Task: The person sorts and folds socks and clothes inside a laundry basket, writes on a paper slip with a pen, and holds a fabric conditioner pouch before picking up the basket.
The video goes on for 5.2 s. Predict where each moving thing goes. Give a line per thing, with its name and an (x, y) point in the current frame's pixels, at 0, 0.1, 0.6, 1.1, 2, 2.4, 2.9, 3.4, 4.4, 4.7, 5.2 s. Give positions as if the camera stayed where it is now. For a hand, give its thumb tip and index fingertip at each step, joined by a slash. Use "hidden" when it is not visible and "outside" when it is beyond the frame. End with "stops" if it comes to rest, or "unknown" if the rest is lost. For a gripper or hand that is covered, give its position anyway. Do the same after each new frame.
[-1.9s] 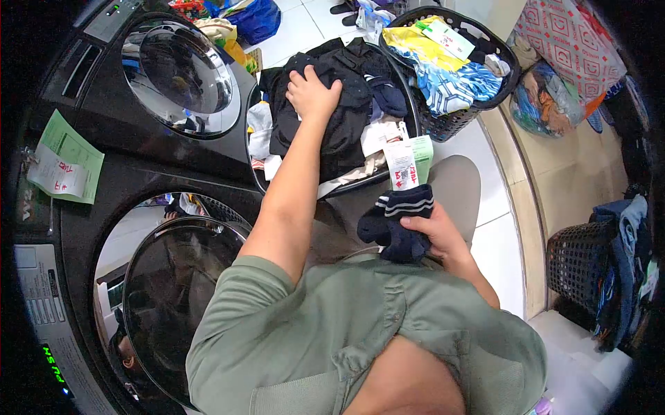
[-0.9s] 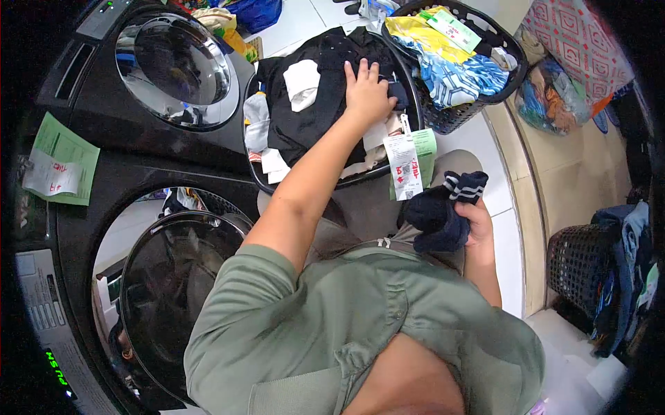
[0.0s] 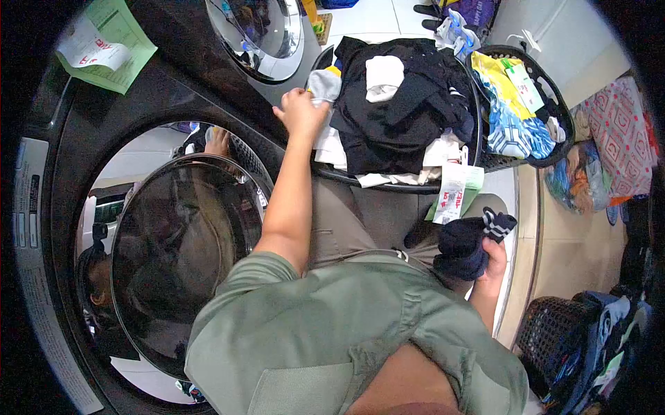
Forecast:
navy socks with white stripes: (468, 243) (467, 242) (458, 236) (470, 245) (502, 218) (517, 225) (526, 229) (487, 210) (487, 235) (492, 240) (497, 236)
black sock with white stripes: hidden hidden hidden hidden (464, 188) (470, 197) (493, 188) hidden hidden hidden hidden
light gray sock: (323, 86) (270, 80) (406, 104) (394, 114) stops
yellow sock with white stripes: (334, 71) (334, 71) (334, 71) (337, 72) (391, 80) stops
left hand: (323, 103)/(305, 97) (281, 85)/(274, 84) (400, 126)/(396, 110) (324, 68)/(319, 69) (469, 160)/(481, 171) (464, 167)/(476, 168) (484, 178)/(497, 175) (479, 176)/(498, 191) (483, 213)/(485, 219) (482, 207)/(485, 211) (490, 215)/(490, 209)
right hand: (482, 244)/(484, 216) (486, 239)/(484, 215) (476, 236)/(474, 207) (485, 245)/(484, 218) (530, 212)/(518, 198) (546, 225)/(531, 204) (546, 231)/(534, 212) (506, 220)/(508, 210) (513, 263)/(505, 264) (516, 262)/(515, 260) (521, 253)/(529, 258)

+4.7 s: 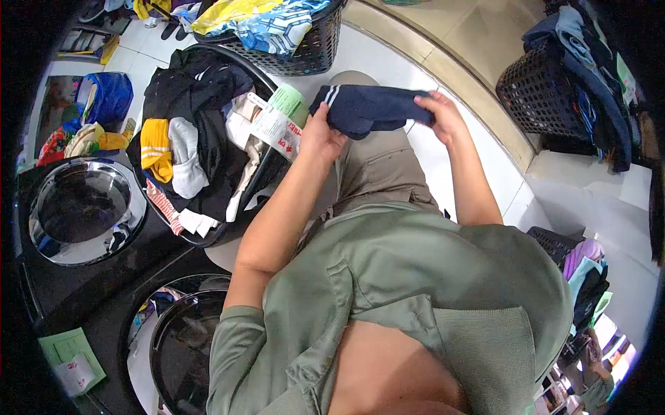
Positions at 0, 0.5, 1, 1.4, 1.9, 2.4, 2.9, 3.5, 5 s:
navy socks with white stripes: (372, 109) (364, 106) (373, 100) (397, 129) (409, 131) (382, 121) (377, 129) (265, 156) (161, 208)
left hand: (326, 103)/(336, 100) (332, 103)/(330, 97) (352, 119)/(347, 124) (376, 128)/(387, 121) (393, 130)/(395, 128) (354, 129)/(361, 124) (365, 152)/(378, 150) (219, 186)/(247, 149) (278, 144)/(250, 113)
right hand: (417, 96)/(417, 94) (411, 83)/(425, 78) (353, 118)/(355, 123) (523, 239)/(522, 237) (496, 213)/(496, 210) (389, 124)/(383, 124) (387, 116)/(379, 108) (254, 157)/(250, 135) (265, 112)/(262, 116)

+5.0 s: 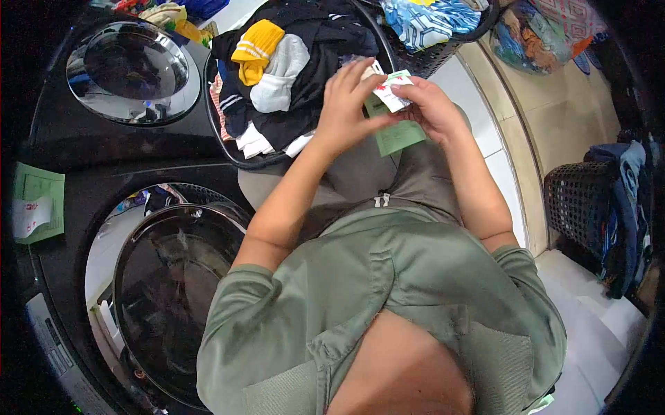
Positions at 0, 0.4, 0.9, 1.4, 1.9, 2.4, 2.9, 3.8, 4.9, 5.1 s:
purple pen: hidden hidden hidden hidden hidden hidden hidden (509, 65) (375, 76) (376, 73)
left hand: (388, 116)/(385, 77) (376, 88)/(374, 86) (381, 89)/(377, 86) (391, 110)/(385, 80) (397, 108)/(390, 66) (384, 97)/(375, 70) (383, 91)/(370, 68) (394, 105)/(379, 64) (286, 120)/(282, 105) (230, 106)/(216, 95)
right hand: (396, 84)/(387, 85) (478, 154)/(484, 149) (460, 225)/(447, 226) (476, 172)/(469, 173) (470, 57)/(471, 60) (449, 13)/(446, 14) (446, 10)/(445, 12) (521, 55)/(515, 54) (369, 76)/(369, 59) (368, 72)/(369, 57)

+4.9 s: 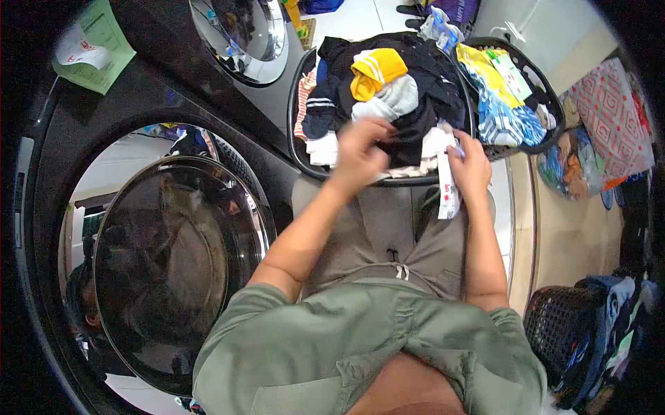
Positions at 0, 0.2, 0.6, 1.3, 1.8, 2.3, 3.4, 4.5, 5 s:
navy socks with white stripes: (319, 115) (323, 106) hidden hidden hidden hidden (305, 101) stops
white sock: (364, 58) (364, 58) (364, 58) (364, 58) (360, 72) hidden hidden hidden hidden
light gray sock: (389, 102) (389, 102) (389, 102) (389, 102) (389, 102) (369, 56) (327, 91) stops
yellow sock with white stripes: (377, 72) (377, 72) (377, 72) (325, 71) (301, 74) (299, 60) (297, 125) (271, 75) (377, 74)
purple pen: (457, 151) (459, 149) (455, 151) (455, 153) (456, 154) (457, 154) (461, 156) (454, 152) (471, 164)
left hand: (378, 149)/(384, 135) (322, 105)/(314, 87) (324, 104)/(315, 89) (330, 79)/(322, 60) (355, 80)/(350, 67) (361, 78)/(362, 67) (318, 120)/(319, 127) (270, 62)/(260, 61) (387, 57)/(369, 45)

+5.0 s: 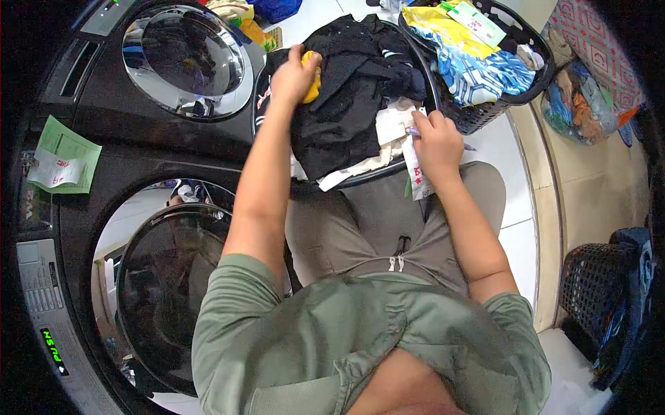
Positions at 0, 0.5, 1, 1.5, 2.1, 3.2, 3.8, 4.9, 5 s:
black dotted sock: (343, 67) (316, 15) hidden hidden hidden (305, 64) stops
yellow sock with white stripes: (311, 77) hidden hidden hidden hidden (308, 94) stops
green paper slip with white receipt: (418, 172) (418, 172) (418, 172) (418, 172) (422, 167) (406, 166) (365, 167) (396, 160) (408, 166)
purple pen: (436, 138) (438, 138) hidden hidden hidden (422, 95) (400, 64) (557, 160) (545, 149)
white clothespin: hidden hidden hidden hidden (414, 117) (411, 113) (386, 91) stops
left hand: (316, 55)/(299, 49) (325, 30)/(305, 20) (360, 25)/outside (406, 66)/(393, 41) (416, 135)/(415, 122) (402, 134)/(402, 129) (350, 134)/(349, 133) (370, 133)/(368, 130) (386, 133)/(382, 129)
right hand: (422, 131)/(418, 115) (421, 129)/(420, 117) (419, 126)/(421, 127) (414, 124)/(420, 115) (467, 114)/(480, 102) (410, 115)/(415, 112) (381, 78)/(399, 81) (580, 146)/(570, 144) (556, 134)/(551, 131)

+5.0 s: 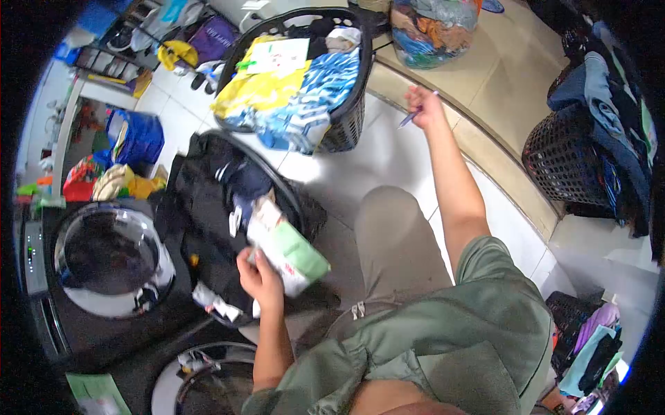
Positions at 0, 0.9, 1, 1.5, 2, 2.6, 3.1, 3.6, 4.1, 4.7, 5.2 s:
green paper slip with white receipt: (294, 259) (294, 254) (294, 253) (293, 250) (369, 265) (344, 254) (351, 245) (348, 247) stops
purple pen: (418, 109) (444, 86) (450, 82) (473, 63) (297, 253) (368, 282) (357, 212) (418, 237) (411, 247) (371, 275) (375, 285)
small spiral notebook: hidden hidden hidden (437, 93) (343, 237) (304, 254) (337, 290) (338, 294) stops
left hand: (256, 253)/(253, 251) (258, 256)/(249, 254) (257, 267)/(245, 268) (265, 259)/(238, 254) (346, 272)/(343, 266) (309, 263)/(299, 246) (319, 257)/(314, 249) (309, 263)/(306, 256) stops
right hand: (417, 85)/(410, 88) (370, 74)/(374, 78) (380, 64)/(383, 68) (453, 68)/(455, 67) (310, 271)/(310, 252) (369, 280)/(344, 279) (346, 220)/(339, 207) (460, 203)/(440, 233) (452, 209)/(416, 243) (344, 266)/(344, 259) (342, 266)/(351, 271)

